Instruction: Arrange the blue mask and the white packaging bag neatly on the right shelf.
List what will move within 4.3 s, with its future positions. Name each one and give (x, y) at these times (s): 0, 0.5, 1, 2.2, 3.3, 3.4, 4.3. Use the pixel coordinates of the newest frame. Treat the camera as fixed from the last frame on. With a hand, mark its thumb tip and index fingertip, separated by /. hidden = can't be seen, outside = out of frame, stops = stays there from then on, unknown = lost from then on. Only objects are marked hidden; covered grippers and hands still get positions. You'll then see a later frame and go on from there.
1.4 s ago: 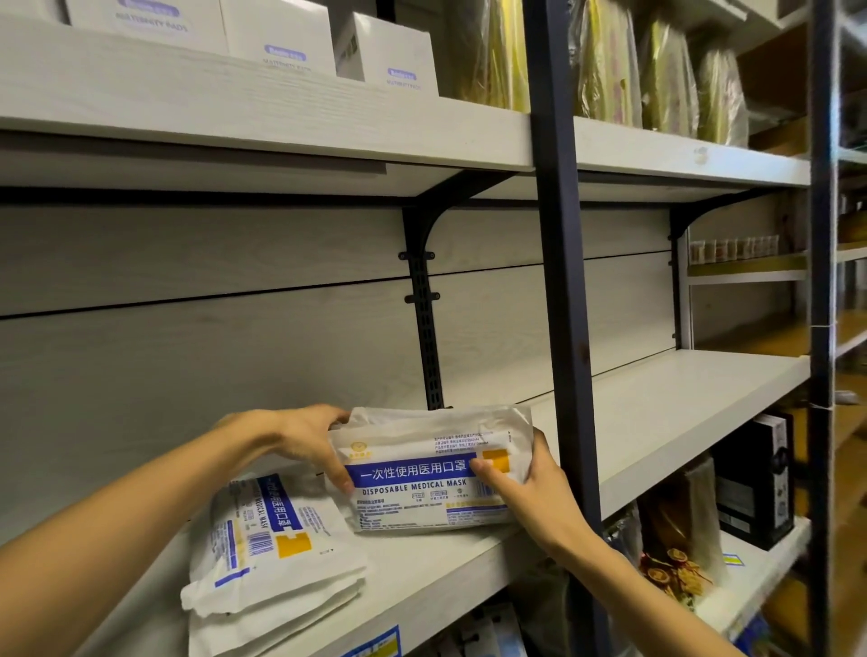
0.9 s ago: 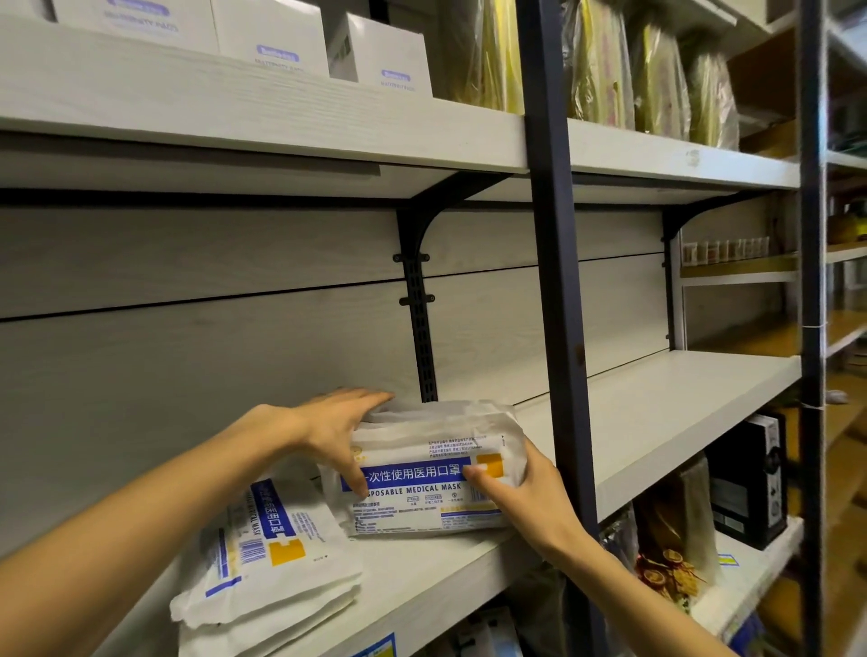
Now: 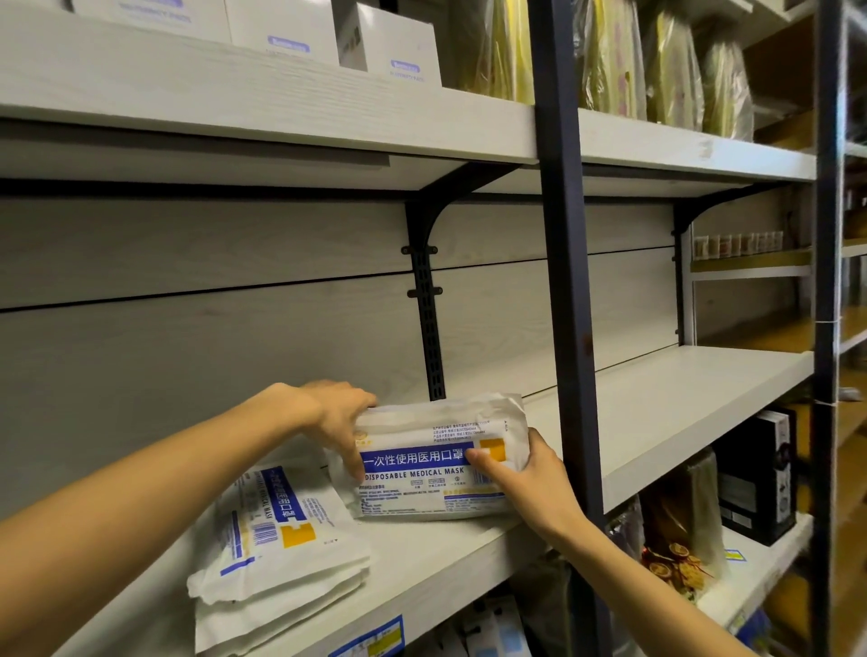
stack of white medical mask packets: (433, 459) (428, 462) (429, 472) (436, 483) (441, 477) (436, 476) (412, 413)
left hand: (365, 481)/(373, 429) (361, 467)/(372, 424) (340, 428)/(313, 374) (382, 510)/(411, 454) (421, 447)/(400, 451) (427, 439)/(409, 453) (424, 408)/(419, 401)
right hand: (474, 454)/(492, 433) (461, 462)/(475, 420) (469, 453)/(480, 459) (444, 464)/(468, 464) (442, 460)/(457, 464) (440, 464)/(452, 463) (419, 425)/(435, 395)

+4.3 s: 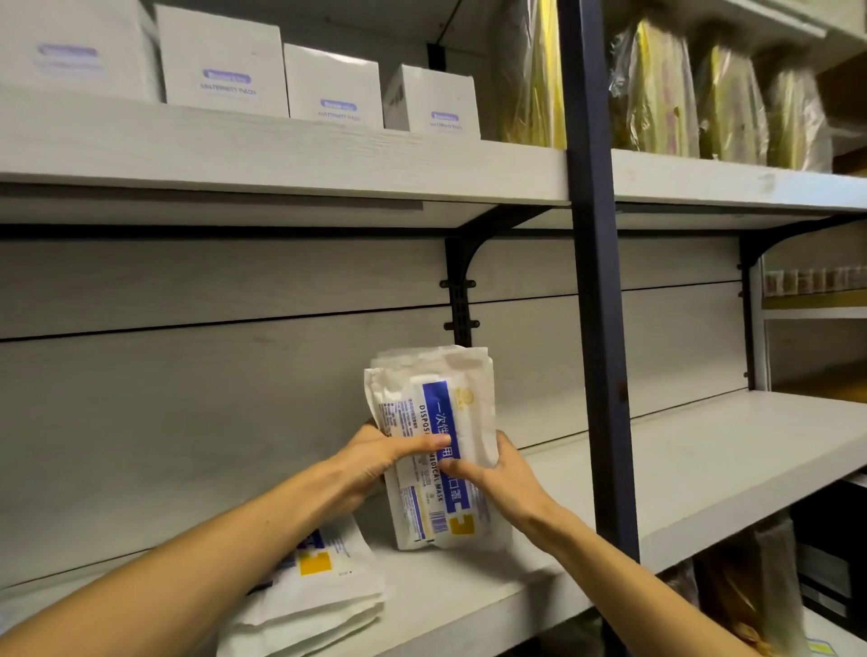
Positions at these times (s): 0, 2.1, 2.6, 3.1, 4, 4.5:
stack of white medical mask packets: (436, 448) (428, 516) (432, 513) (434, 515) (404, 547) (404, 547)
right hand: (443, 462)/(462, 431) (450, 486)/(443, 508) (453, 478)/(451, 501) (435, 489)/(446, 511) (332, 473)/(361, 447) outside/(5, 601)

